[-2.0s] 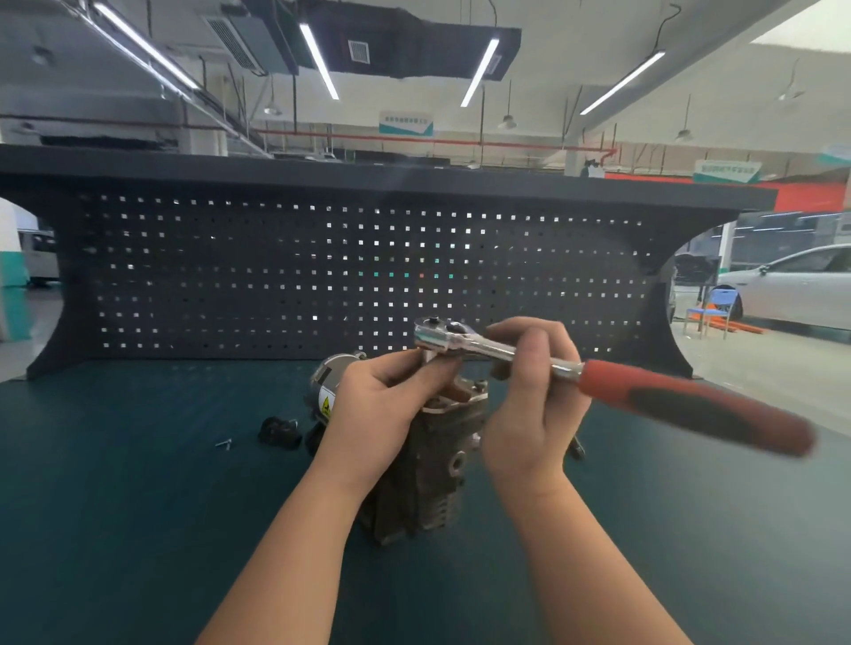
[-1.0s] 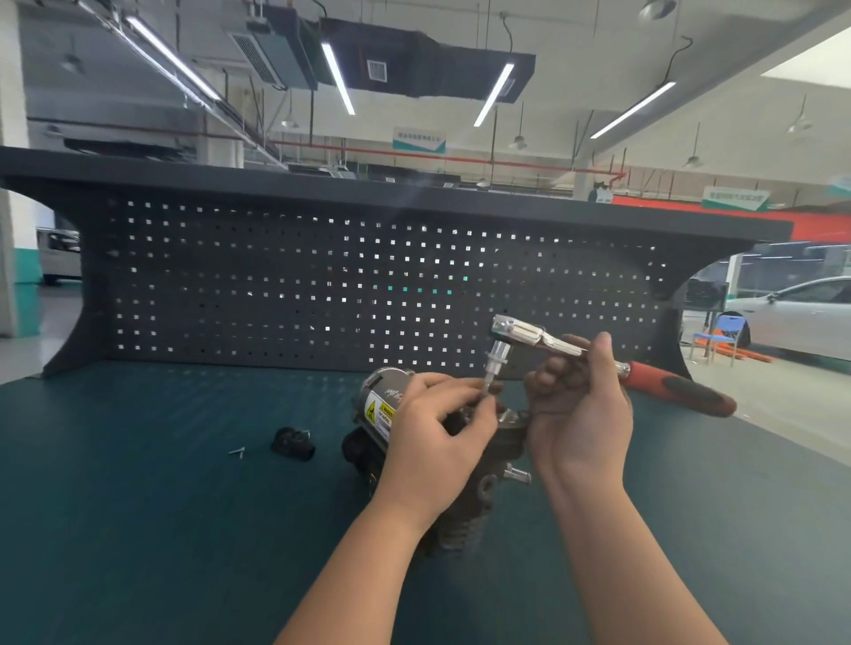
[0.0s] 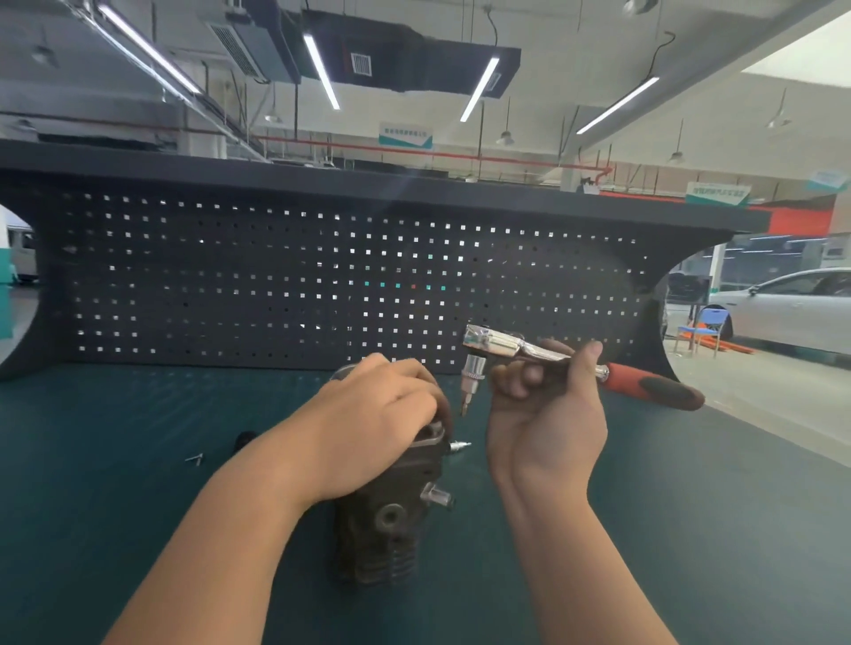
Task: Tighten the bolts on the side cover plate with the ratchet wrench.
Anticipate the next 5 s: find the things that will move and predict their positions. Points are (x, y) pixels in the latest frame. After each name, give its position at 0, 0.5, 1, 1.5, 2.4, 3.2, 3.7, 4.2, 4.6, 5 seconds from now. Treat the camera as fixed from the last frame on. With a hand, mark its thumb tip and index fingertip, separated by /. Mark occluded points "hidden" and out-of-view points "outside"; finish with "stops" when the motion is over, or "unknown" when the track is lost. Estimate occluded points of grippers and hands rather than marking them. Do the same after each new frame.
red-handled ratchet wrench: (593, 371) (589, 367) (601, 375) (614, 376) (583, 400) (476, 449) (614, 373) (601, 396) (520, 445) (599, 380)
chrome socket with long bit: (471, 380) (446, 390) (458, 374) (460, 377) (453, 371) (456, 370) (457, 369) (452, 371) (457, 373) (462, 375)
left hand: (423, 396)/(468, 439) (448, 470)/(475, 438) (477, 421)/(467, 419) (483, 430)/(478, 418) (488, 380)/(473, 395) (457, 383)/(492, 411) (489, 378)/(479, 405) (485, 378)/(479, 404) (481, 381)/(482, 415) (488, 384)/(486, 388)
right hand: (588, 340)/(545, 348) (575, 338)/(528, 349) (589, 342)/(546, 352) (589, 336)/(543, 346) (530, 340)/(501, 353) (433, 372)/(430, 385) (578, 332)/(575, 358) (531, 338)/(516, 348) (468, 339)/(464, 402) (556, 339)/(553, 363)

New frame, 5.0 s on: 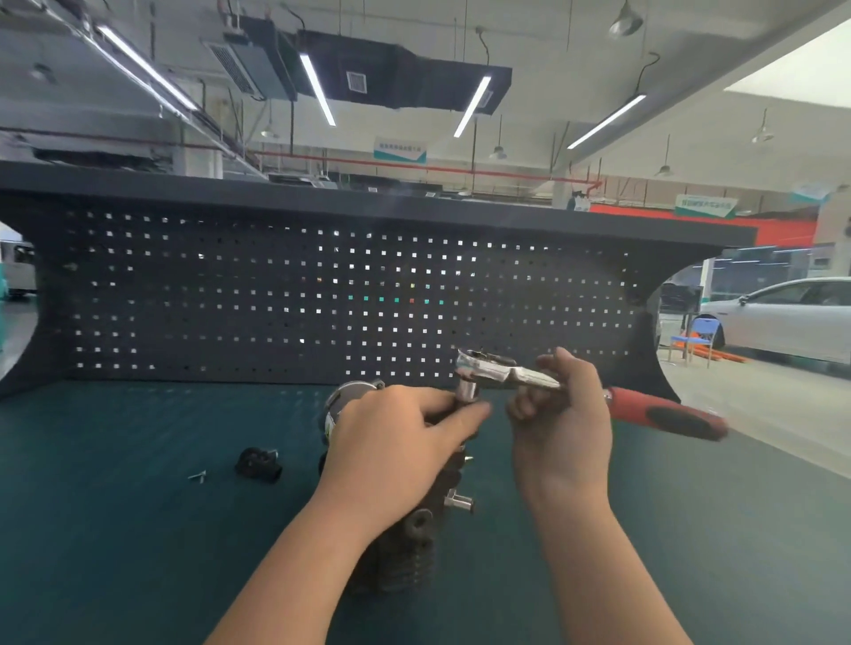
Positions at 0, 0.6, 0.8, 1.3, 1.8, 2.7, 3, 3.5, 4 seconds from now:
red-handled ratchet wrench: (598, 395) (527, 481) (621, 429) (618, 418) (526, 400) (597, 387) (529, 448) (583, 373) (611, 393)
metal compressor assembly with warning label: (396, 495) (396, 495) (396, 495) (399, 490) (415, 482) (405, 485) stops
left hand: (493, 400)/(490, 404) (472, 412)/(500, 438) (485, 399)/(479, 416) (485, 364)/(476, 419) (472, 320)/(480, 406) (492, 390)/(496, 389) (487, 395)/(493, 415) (491, 388)/(498, 396) (492, 387)/(486, 413)
right hand: (556, 356)/(554, 379) (485, 373)/(496, 411) (541, 366)/(523, 381) (539, 374)/(525, 378) (500, 332)/(492, 356) (521, 363)/(521, 363) (483, 347)/(467, 343) (532, 342)/(537, 371) (573, 335)/(548, 351)

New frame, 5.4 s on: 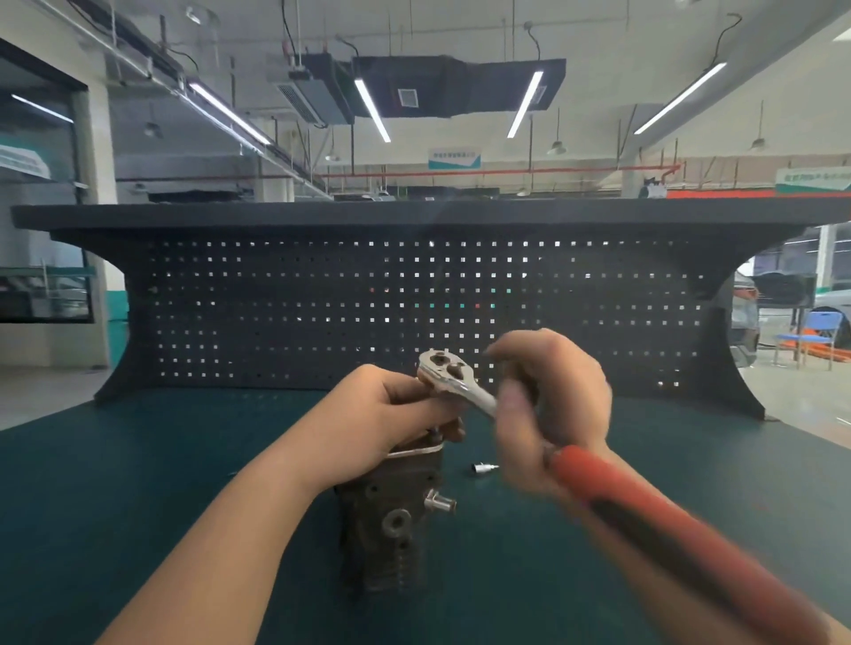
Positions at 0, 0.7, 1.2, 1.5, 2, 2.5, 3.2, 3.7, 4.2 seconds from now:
red-handled ratchet wrench: (561, 460) (509, 481) (599, 422) (549, 471) (591, 425) (581, 390) (596, 427) (429, 484) (575, 386)
left hand: (479, 407)/(465, 434) (461, 417)/(462, 440) (471, 410)/(472, 422) (468, 405)/(467, 430) (477, 424)/(476, 407) (468, 402)/(471, 423) (465, 408)/(474, 416) (443, 420)/(429, 439) (467, 403)/(470, 420)
right hand: (499, 374)/(483, 347) (462, 382)/(449, 366) (536, 359)/(520, 356) (482, 369)/(468, 349) (518, 353)/(500, 350) (513, 348)/(502, 346) (519, 358)/(512, 331) (416, 409)/(402, 364) (508, 350)/(502, 331)

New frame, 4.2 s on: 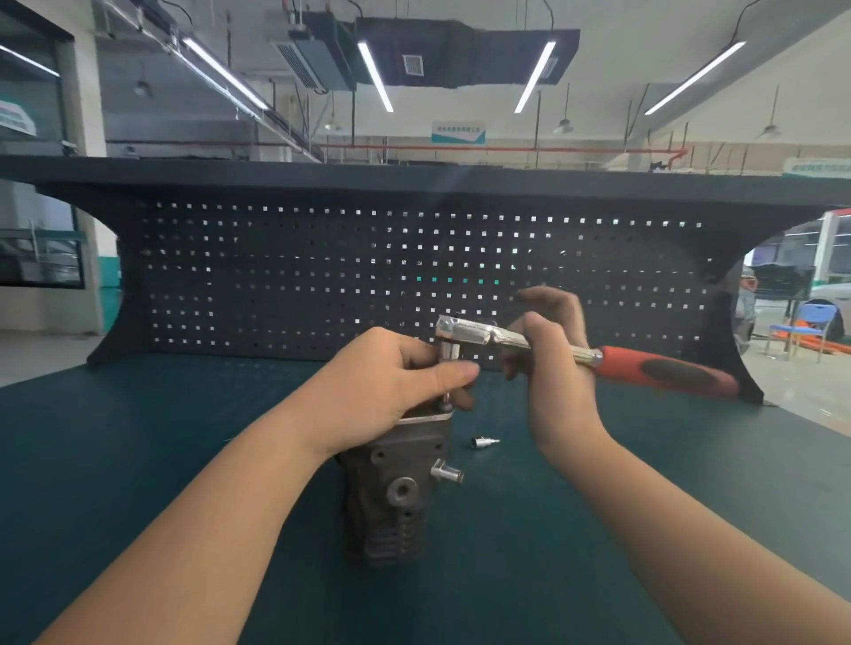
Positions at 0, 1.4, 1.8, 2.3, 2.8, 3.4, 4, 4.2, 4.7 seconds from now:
red-handled ratchet wrench: (593, 358) (599, 363) (516, 405) (550, 347) (574, 327) (494, 318) (545, 319) (543, 317) (529, 408)
chrome socket with long bit: (449, 356) (449, 359) (450, 358) (450, 357) (435, 361) (432, 361) (477, 378) (507, 344) hidden
left hand: (481, 371)/(482, 389) (479, 373)/(488, 390) (500, 390)/(483, 403) (476, 367)/(485, 392) (474, 371)/(491, 366) (465, 372)/(472, 399) (533, 400)/(503, 423) (519, 375)/(490, 418) (472, 419)/(471, 412)
right hand: (524, 318)/(519, 298) (525, 319)/(510, 314) (446, 301)/(431, 257) (493, 317)/(477, 342) (508, 314)/(465, 283) (483, 299)/(486, 316) (518, 299)/(547, 343) (550, 298)/(565, 334) (515, 421)/(519, 427)

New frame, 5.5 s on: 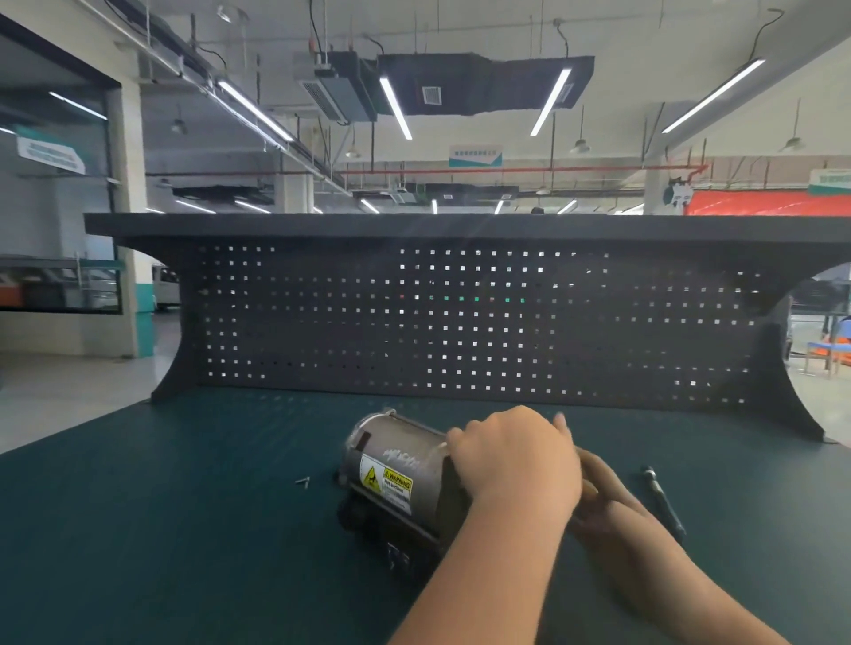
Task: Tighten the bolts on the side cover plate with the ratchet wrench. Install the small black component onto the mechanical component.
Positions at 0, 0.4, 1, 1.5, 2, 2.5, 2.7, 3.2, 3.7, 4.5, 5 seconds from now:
red-handled ratchet wrench: (605, 503) (606, 525) stops
metal compressor assembly with warning label: (439, 499) (420, 516) (435, 506) (433, 513) (436, 537) (429, 536) (428, 532) (431, 535) (450, 529) (445, 531) (467, 524)
left hand: (555, 407)/(525, 438) (559, 399)/(536, 437) (399, 422)/(387, 413) (379, 410)/(384, 417) (361, 446)/(385, 453) (359, 559)/(368, 478) (365, 590)/(353, 496) (357, 561)/(347, 496) (352, 454)/(333, 491) (370, 510)/(351, 431) (388, 447)/(390, 446)

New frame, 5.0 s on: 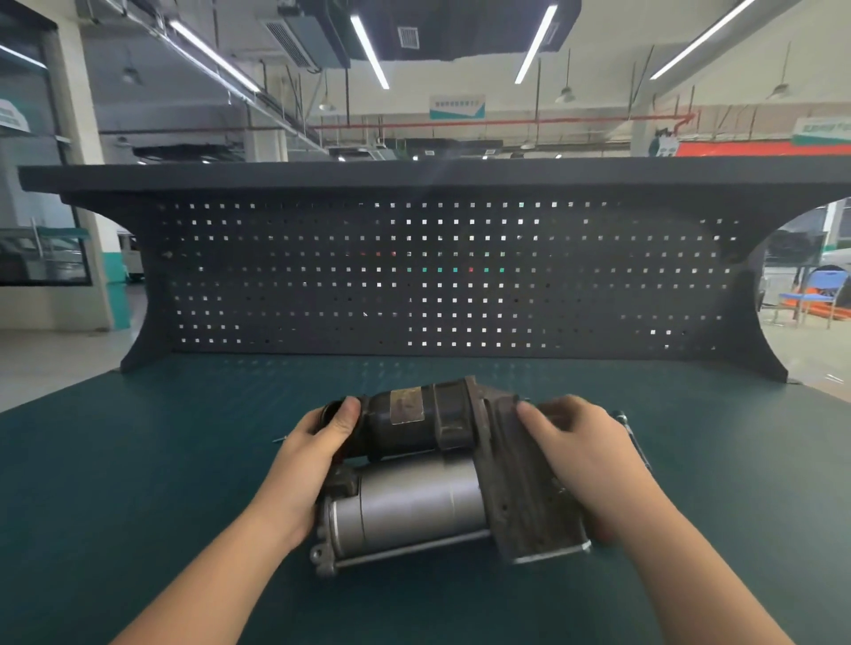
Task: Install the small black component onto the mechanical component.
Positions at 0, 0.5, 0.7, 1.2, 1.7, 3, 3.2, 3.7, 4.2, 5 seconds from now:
red-handled ratchet wrench: (578, 467) (578, 467) (578, 467) (578, 467) hidden (576, 449) (568, 481) (620, 446) (615, 439) (580, 468)
metal compressor assembly with warning label: (441, 472) (423, 488) (416, 498) (405, 523) (402, 506) (401, 481) (397, 469) stops
chrome socket with long bit: (567, 417) (567, 417) (567, 417) (567, 417) hidden (532, 377) (523, 407) (623, 379) (593, 366) (407, 353)
chrome socket with short bit: (522, 432) (522, 432) (522, 432) (522, 432) (522, 432) (522, 432) (522, 432) (542, 405) (567, 369) hidden
left hand: (355, 399)/(362, 401) (332, 415)/(343, 420) (330, 448)/(340, 449) (312, 496)/(311, 508) (427, 594)/(356, 593) (364, 404)/(380, 444) (467, 383)/(468, 402) (529, 432)/(527, 428) (562, 358)/(581, 358) (397, 348)/(411, 378)
right hand: (518, 400)/(528, 405) (490, 409)/(486, 417) (458, 410)/(479, 441) (437, 470)/(486, 492) (404, 452)/(447, 460) (573, 446)/(569, 434) (538, 429)/(533, 441) (657, 376)/(626, 403) (641, 367)/(615, 407) (575, 347)/(586, 412)

